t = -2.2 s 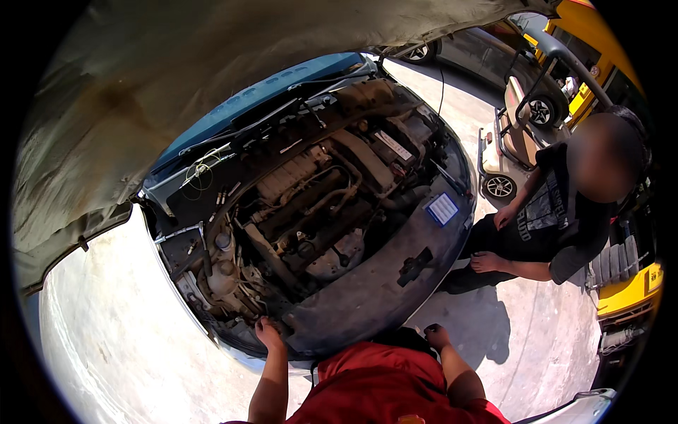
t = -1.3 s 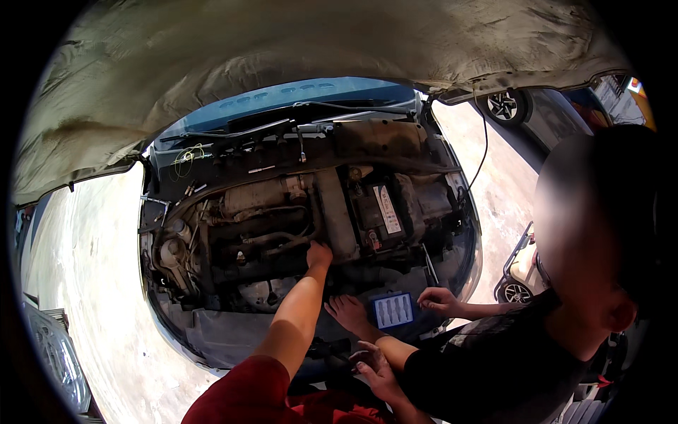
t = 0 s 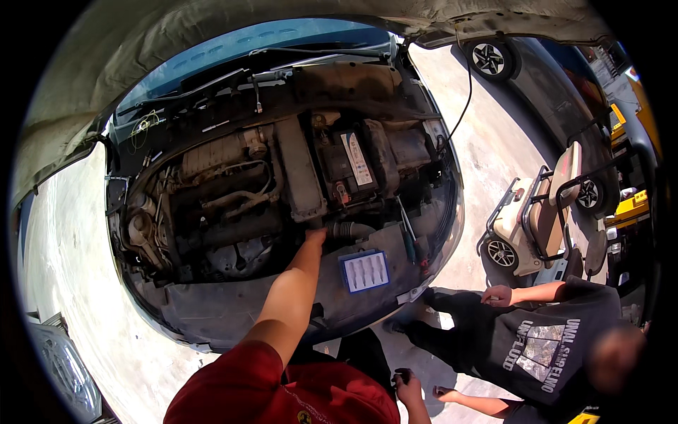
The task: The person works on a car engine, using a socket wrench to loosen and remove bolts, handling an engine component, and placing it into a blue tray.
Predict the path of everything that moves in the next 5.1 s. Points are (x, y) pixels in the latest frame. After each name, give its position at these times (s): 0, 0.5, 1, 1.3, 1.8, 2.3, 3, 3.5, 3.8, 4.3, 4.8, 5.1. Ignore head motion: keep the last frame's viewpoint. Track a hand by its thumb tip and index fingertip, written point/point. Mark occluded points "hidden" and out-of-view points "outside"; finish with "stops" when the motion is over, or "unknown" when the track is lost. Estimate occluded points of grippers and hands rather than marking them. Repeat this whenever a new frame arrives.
blue spark plug box: (366, 271) (366, 271) (366, 271) (366, 271) (366, 271) (366, 271) (366, 271) (366, 271) (366, 271) (366, 271) (367, 275) (361, 287)
left hand: (324, 224)/(318, 227) (308, 233)/(291, 230) (310, 234)/(297, 232) (316, 236)/(304, 231) (351, 261)/(349, 258) (355, 265)/(352, 255) (352, 260)/(352, 254) (354, 254)/(357, 255) (360, 259)/(358, 262) (348, 262)/(347, 254) (348, 271)/(339, 251) (349, 297)/(331, 286)
right hand: (396, 374)/(397, 370) (436, 321)/(434, 320) (430, 305)/(427, 304) (406, 269)/(405, 266) (354, 252)/(357, 235) (359, 253)/(366, 241) (366, 255)/(373, 249) (362, 252)/(367, 244) (360, 250)/(367, 246) (358, 249)/(367, 247) (382, 265)/(387, 250) (381, 277)/(389, 262)

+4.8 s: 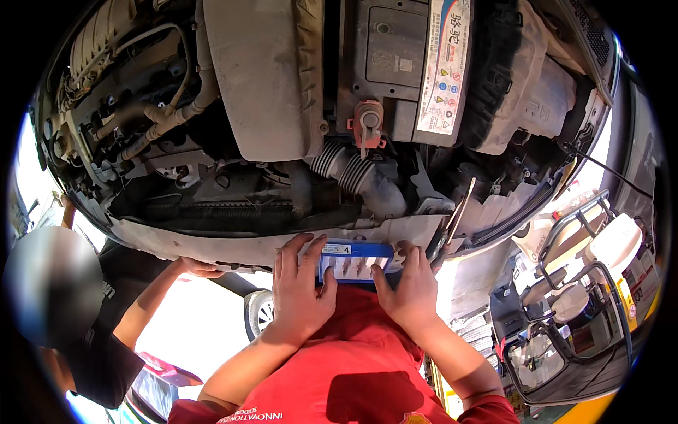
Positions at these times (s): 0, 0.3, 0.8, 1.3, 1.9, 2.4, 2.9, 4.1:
blue spark plug box: (355, 263) (345, 259) (337, 255) (340, 262) (340, 263) (325, 282) (215, 299) hidden
left hand: (324, 269)/(321, 236) (320, 273)/(299, 248) (306, 239)/(291, 222) (324, 242)/(305, 229) (328, 242)/(314, 230) (312, 249)/(295, 225) (217, 266)/(222, 236) (144, 309)/(139, 296)
right hand: (381, 266)/(402, 241) (375, 263)/(397, 243) (360, 254)/(367, 239) (354, 257)/(384, 237) (360, 241)/(389, 217) (343, 243)/(351, 213) (240, 264)/(240, 210) unknown

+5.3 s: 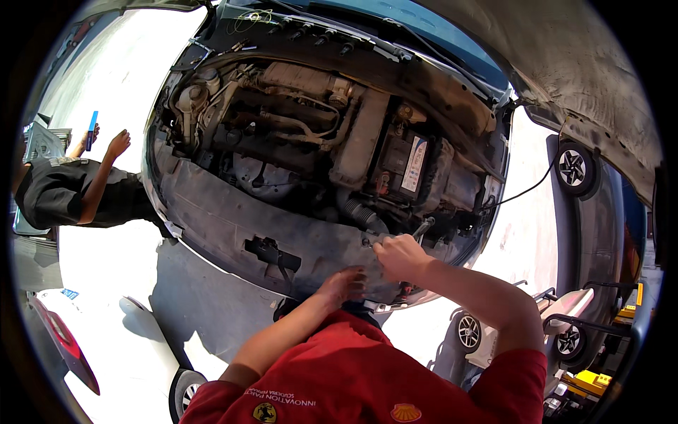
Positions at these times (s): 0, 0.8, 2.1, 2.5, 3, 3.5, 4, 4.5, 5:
ratchet socket wrench: (413, 236) (383, 242) (381, 235) (391, 240) (391, 248) (390, 243) (382, 242) stops
left hand: (357, 269)/(365, 268) (343, 272)/(351, 274) (375, 229)/(370, 240) (383, 235)/(378, 245) (386, 238)/(382, 244) (390, 235)/(379, 246) (383, 237)/(376, 243) (348, 239)/(352, 246) (361, 248)/(364, 251)
right hand: (386, 261)/(386, 253) (382, 228)/(383, 238) (387, 246)/(381, 235) (380, 248)/(395, 246) (383, 257)/(393, 241) (399, 251)/(399, 243) (384, 254)/(393, 250) (378, 252)/(393, 257) (383, 250)/(390, 254)

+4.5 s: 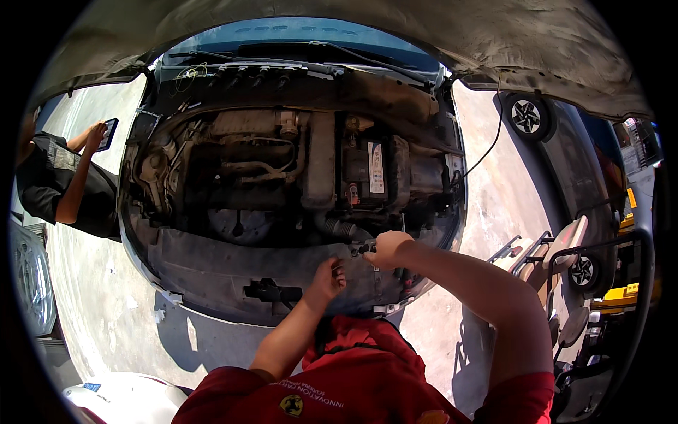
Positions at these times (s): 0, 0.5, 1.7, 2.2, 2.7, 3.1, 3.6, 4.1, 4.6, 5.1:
ratchet socket wrench: (367, 249) (370, 253) (382, 253) (370, 237) (376, 251) (393, 250) (380, 227) (372, 257) (387, 262) (377, 231)
left hand: (338, 256)/(344, 261) (354, 261)/(356, 262) (382, 240)/(380, 248) (397, 249)/(384, 252) (387, 237)/(379, 245) (388, 242)/(381, 248) (393, 251)/(383, 254) (389, 241)/(381, 243) (386, 244)/(380, 248) (387, 256)/(381, 255)
right hand: (369, 257)/(385, 258) (373, 255)/(381, 257) (394, 241)/(392, 250) (331, 191)/(333, 203) (350, 276)/(339, 259) (429, 218)/(428, 213) (354, 178)/(361, 188) (323, 262)/(308, 241) (414, 251)/(424, 235) (364, 179)/(371, 179)

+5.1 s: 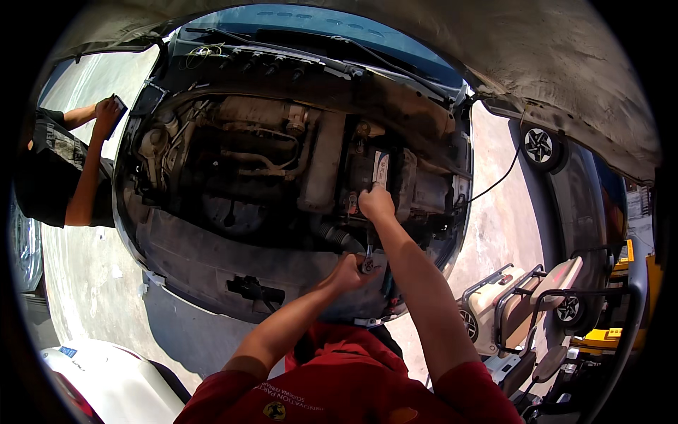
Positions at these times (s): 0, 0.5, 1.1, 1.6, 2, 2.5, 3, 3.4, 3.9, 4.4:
ratchet socket wrench: (370, 246) (355, 268) (370, 242) (367, 274) (364, 276) (361, 267) (363, 265) (379, 250) (368, 257) (378, 257)
left hand: (375, 274)/(369, 270) (369, 254)/(365, 249) (361, 266)/(359, 251) (383, 267)/(372, 270) (370, 254)/(363, 253) (353, 275)/(357, 259) (353, 273)/(358, 259) (311, 208)/(318, 192) (227, 420)/outside outside
right hand: (365, 190)/(372, 190) (313, 281)/(303, 266) (386, 195)/(394, 194) (315, 261)/(311, 237) (366, 306)/(376, 280) (379, 272)/(379, 267) (376, 279)/(377, 266) (373, 267)/(372, 258) (378, 268)/(375, 260) (368, 275)/(369, 259)

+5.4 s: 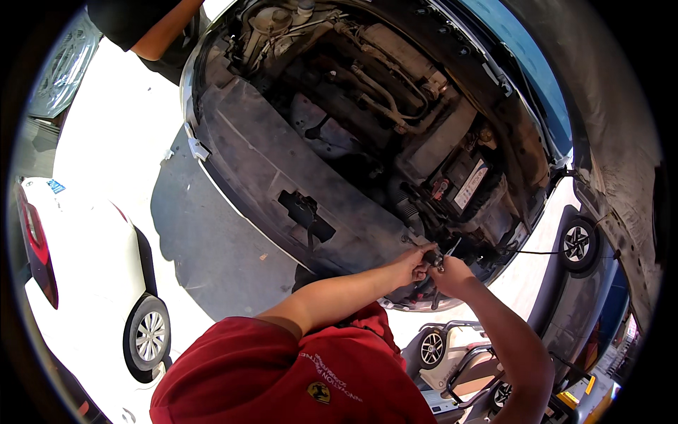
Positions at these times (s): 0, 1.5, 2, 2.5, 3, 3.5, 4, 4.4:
ratchet socket wrench: (434, 260) (433, 253) (433, 254) (431, 257) (431, 247) (419, 254) (424, 250) (425, 245)
left hand: (434, 244)/(426, 254) (434, 239)/(424, 251) (432, 242)/(428, 248) (429, 242)/(431, 246) (391, 246)/(394, 232) (400, 243)/(404, 232) stops
right hand: (433, 274)/(439, 269) (430, 256)/(440, 247) (428, 249)/(436, 240) (426, 253)/(438, 242) (430, 251)/(440, 243) (422, 257)/(434, 250) (430, 252)/(440, 249) (430, 251)/(442, 243)

